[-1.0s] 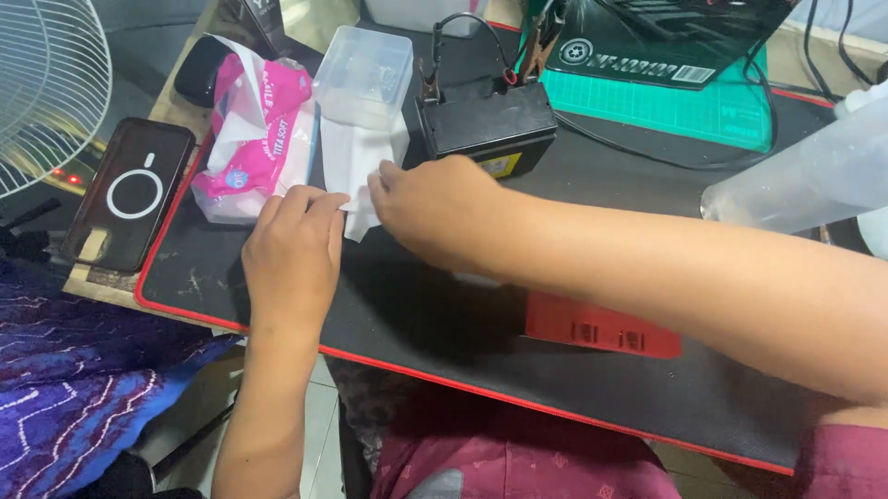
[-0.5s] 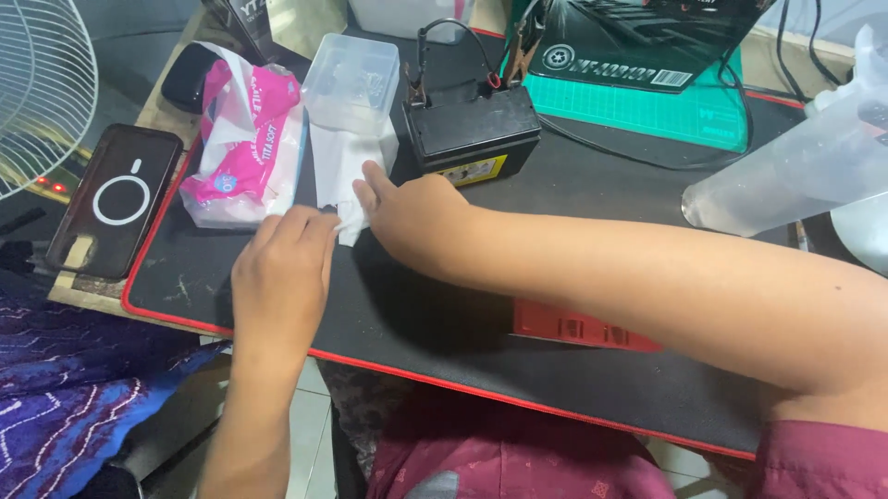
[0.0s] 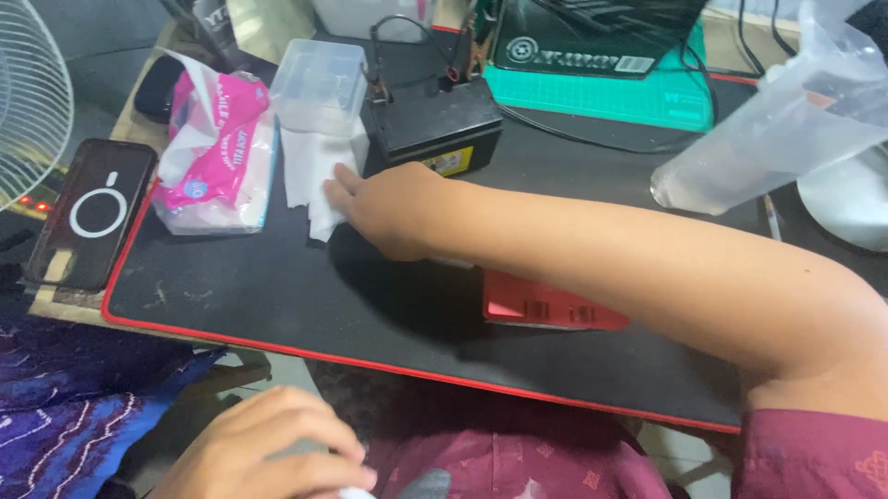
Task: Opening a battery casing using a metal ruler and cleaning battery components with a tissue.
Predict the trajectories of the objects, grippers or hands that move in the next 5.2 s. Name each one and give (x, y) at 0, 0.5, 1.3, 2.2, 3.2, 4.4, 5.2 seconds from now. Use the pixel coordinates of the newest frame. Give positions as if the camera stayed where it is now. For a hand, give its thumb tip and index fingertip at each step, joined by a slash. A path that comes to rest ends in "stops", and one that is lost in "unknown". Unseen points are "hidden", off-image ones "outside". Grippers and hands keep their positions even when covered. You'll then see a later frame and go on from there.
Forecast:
small torn piece of white tissue: (352, 493) (550, 365) (602, 267) (609, 267) (592, 298) (596, 298) (613, 299)
left hand: (345, 490)/(364, 478) (512, 352)/(506, 349) (557, 327)/(528, 226) (552, 326)/(511, 221) (547, 326)/(511, 223) stops
right hand: (391, 220)/(328, 187) (554, 396)/(522, 323) (636, 330)/(603, 278) (655, 306)/(614, 278) (624, 300)/(588, 248) (619, 327)/(601, 309) (625, 314)/(615, 296)

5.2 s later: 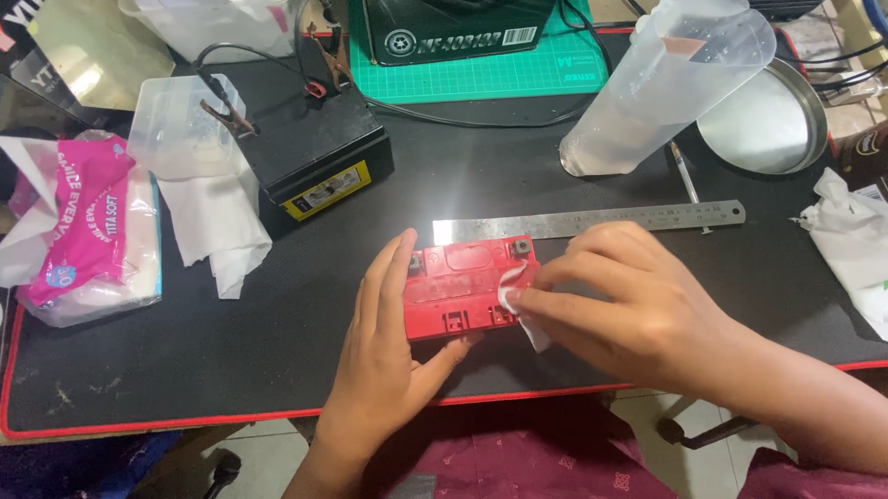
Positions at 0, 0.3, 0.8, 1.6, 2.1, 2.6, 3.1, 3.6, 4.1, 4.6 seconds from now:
small torn piece of white tissue: (516, 302) (504, 301) (502, 316) (506, 318) (508, 313) (502, 319) (507, 315) (499, 310) (498, 325) (499, 318)
right hand: (532, 313)/(516, 300) (518, 298)/(505, 296) (512, 312)/(501, 290) (507, 306)/(497, 302) (506, 301)/(499, 299) (502, 305)/(490, 301) (506, 299)/(495, 296) (509, 299)/(502, 294) (514, 310)/(506, 307) (509, 300)/(509, 300)

